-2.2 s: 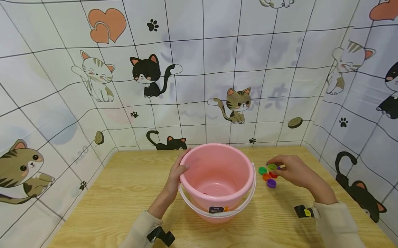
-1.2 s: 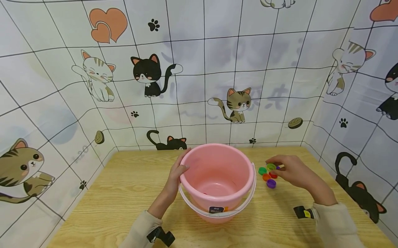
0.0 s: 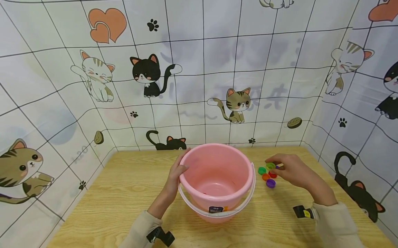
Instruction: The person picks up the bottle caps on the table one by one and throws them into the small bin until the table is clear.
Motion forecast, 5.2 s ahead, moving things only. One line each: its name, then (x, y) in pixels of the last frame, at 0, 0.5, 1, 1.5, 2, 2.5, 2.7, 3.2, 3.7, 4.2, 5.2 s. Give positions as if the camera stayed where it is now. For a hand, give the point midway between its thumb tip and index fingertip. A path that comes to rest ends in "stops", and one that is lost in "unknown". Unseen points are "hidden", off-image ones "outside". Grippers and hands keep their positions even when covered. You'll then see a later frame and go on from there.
lime green bottle cap: (271, 166) (270, 166) (270, 165) (269, 165) (269, 166) (269, 165) (267, 164) (266, 163) (264, 159) (261, 155) (255, 149)
right hand: (269, 167) (269, 167) (269, 167) (269, 168) (268, 167) (268, 167) (266, 167) (265, 165) (264, 161) (260, 158) (254, 153)

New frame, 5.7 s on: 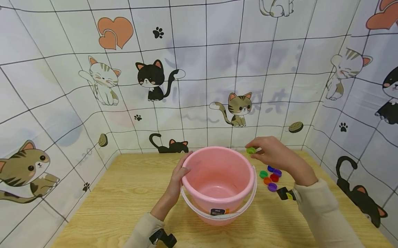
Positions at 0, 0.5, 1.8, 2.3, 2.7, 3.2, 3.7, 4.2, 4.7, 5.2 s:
lime green bottle cap: (251, 150) (244, 147) (227, 143) (223, 144) (219, 144) (218, 145) (218, 145) (217, 145) (223, 190) (223, 190)
right hand: (250, 154) (243, 151) (228, 147) (224, 147) (220, 147) (218, 147) (218, 148) (217, 148) (218, 148) (225, 147)

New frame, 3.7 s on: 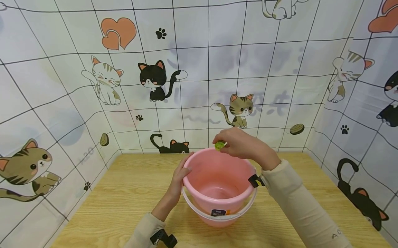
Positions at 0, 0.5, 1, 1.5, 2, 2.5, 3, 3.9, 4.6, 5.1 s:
lime green bottle cap: (220, 145) (219, 146) (224, 191) stops
right hand: (219, 148) (219, 149) (220, 149) (227, 148) (242, 149) (254, 158) (262, 171) (271, 181) (272, 184) (274, 185)

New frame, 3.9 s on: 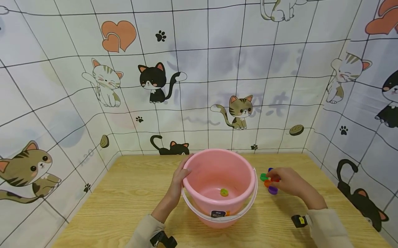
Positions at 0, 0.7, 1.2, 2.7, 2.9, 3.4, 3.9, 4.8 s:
right hand: (270, 182) (272, 185) (273, 186) (273, 191) stops

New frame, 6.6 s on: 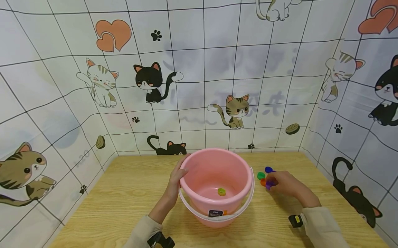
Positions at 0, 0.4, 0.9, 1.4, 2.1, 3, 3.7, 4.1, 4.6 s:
purple bottle cap: (269, 185) (269, 184) (269, 183) (268, 181) (268, 180) (268, 179) stops
right hand: (270, 188) (269, 187) (269, 186) (267, 185) (268, 184) (268, 182) (267, 180) stops

